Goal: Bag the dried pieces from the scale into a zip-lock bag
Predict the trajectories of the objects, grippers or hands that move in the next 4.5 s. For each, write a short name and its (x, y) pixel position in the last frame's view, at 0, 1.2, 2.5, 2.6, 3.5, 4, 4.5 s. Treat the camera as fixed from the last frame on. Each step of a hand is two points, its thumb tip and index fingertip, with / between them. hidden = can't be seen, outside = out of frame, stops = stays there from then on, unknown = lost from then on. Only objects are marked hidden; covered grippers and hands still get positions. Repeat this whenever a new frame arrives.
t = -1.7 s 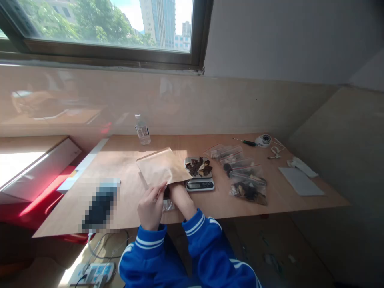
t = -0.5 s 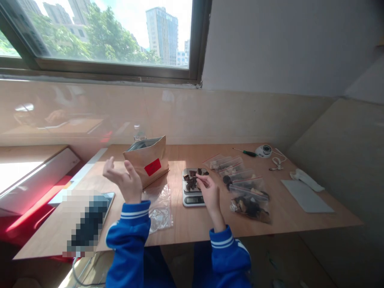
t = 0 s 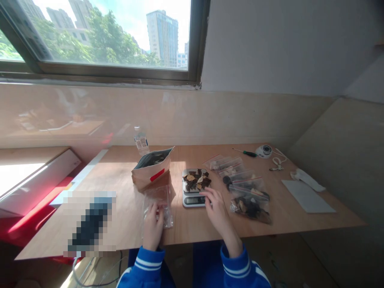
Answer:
brown paper pouch with red label: (153, 170) (154, 160) stops
clear zip-lock bag: (159, 206) (159, 206) (168, 204) (169, 210) (175, 199) (179, 200) hidden
left hand: (162, 207)/(165, 206) (151, 171)/(134, 160) (154, 201)/(151, 203) (151, 197)/(148, 200) (162, 194)/(164, 201) (167, 191)/(167, 201) unknown
right hand: (208, 198)/(199, 195) (222, 220)/(214, 218) (178, 215)/(176, 220) (178, 241)/(176, 229) (199, 183)/(198, 180) (205, 174)/(205, 178) (180, 180)/(181, 190)

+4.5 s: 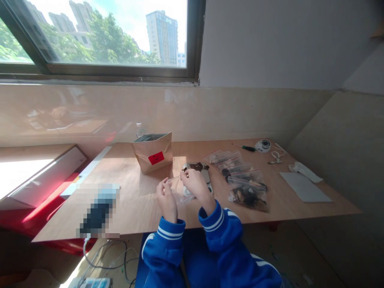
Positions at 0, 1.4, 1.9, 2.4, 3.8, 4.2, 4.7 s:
bunch of dried brown pieces: (191, 173) (171, 191) (169, 192) (168, 193) (170, 187) (168, 193) (168, 191)
right hand: (179, 170)/(180, 180) (194, 169)/(192, 169) (178, 177)/(173, 173) (171, 176)/(166, 175) (178, 186)/(178, 178) (195, 172)/(198, 165) (192, 171)/(198, 161)

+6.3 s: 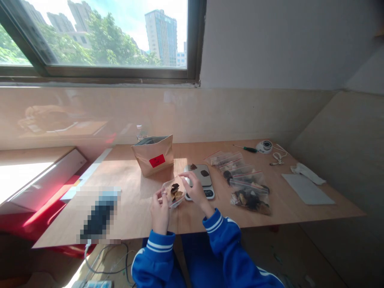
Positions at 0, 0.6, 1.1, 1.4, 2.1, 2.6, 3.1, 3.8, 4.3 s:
clear zip-lock bag: (174, 193) (175, 194) (175, 195) (175, 194) (175, 194) (174, 192) (172, 196) (194, 198) (193, 198)
bunch of dried brown pieces: (175, 192) (176, 194) (175, 194) (175, 194) (175, 193) (174, 191) (173, 195) (195, 202) (195, 202)
left hand: (166, 193)/(164, 190) (167, 195)/(167, 193) (168, 194)/(169, 191) (168, 195)/(168, 191) (169, 193)/(169, 190) (167, 190)/(166, 188) (161, 194)/(164, 192) (179, 198)/(182, 191) (174, 196)/(176, 197)
right hand: (186, 180)/(181, 176) (205, 173)/(200, 172) (193, 169)/(189, 165) (195, 169)/(192, 167) (195, 165)/(194, 165) (194, 176)/(193, 168) (197, 192)/(189, 182) (208, 187)/(207, 185) (213, 189)/(210, 190)

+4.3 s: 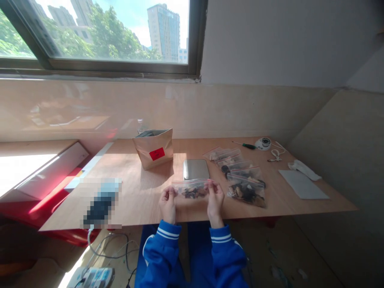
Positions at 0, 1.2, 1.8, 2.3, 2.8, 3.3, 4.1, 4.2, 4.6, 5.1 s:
clear zip-lock bag: (190, 190) (196, 196) (193, 195) (194, 196) (195, 197) stops
bunch of dried brown pieces: (193, 193) (198, 200) (196, 198) (197, 199) (198, 201) stops
left hand: (172, 187)/(174, 188) (179, 187)/(179, 187) (175, 187)/(175, 185) (176, 187)/(175, 186) (177, 188)/(176, 187) (178, 188)/(178, 189) (178, 188)/(178, 187) (178, 189)/(178, 187) (178, 189)/(178, 188) (181, 191)/(182, 191)
right hand: (210, 181)/(207, 183) (212, 186)/(211, 186) (209, 184)/(207, 185) (212, 186)/(209, 184) (213, 185)/(210, 185) (209, 187)/(207, 186) (207, 188)/(206, 186) stops

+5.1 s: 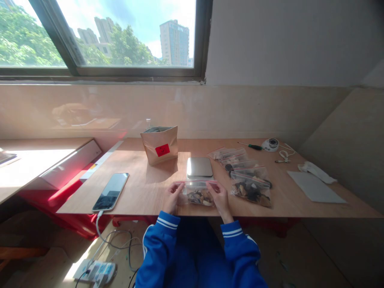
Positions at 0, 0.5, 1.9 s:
right hand: (207, 184)/(207, 183) (207, 181)/(205, 175) (195, 181)/(194, 184)

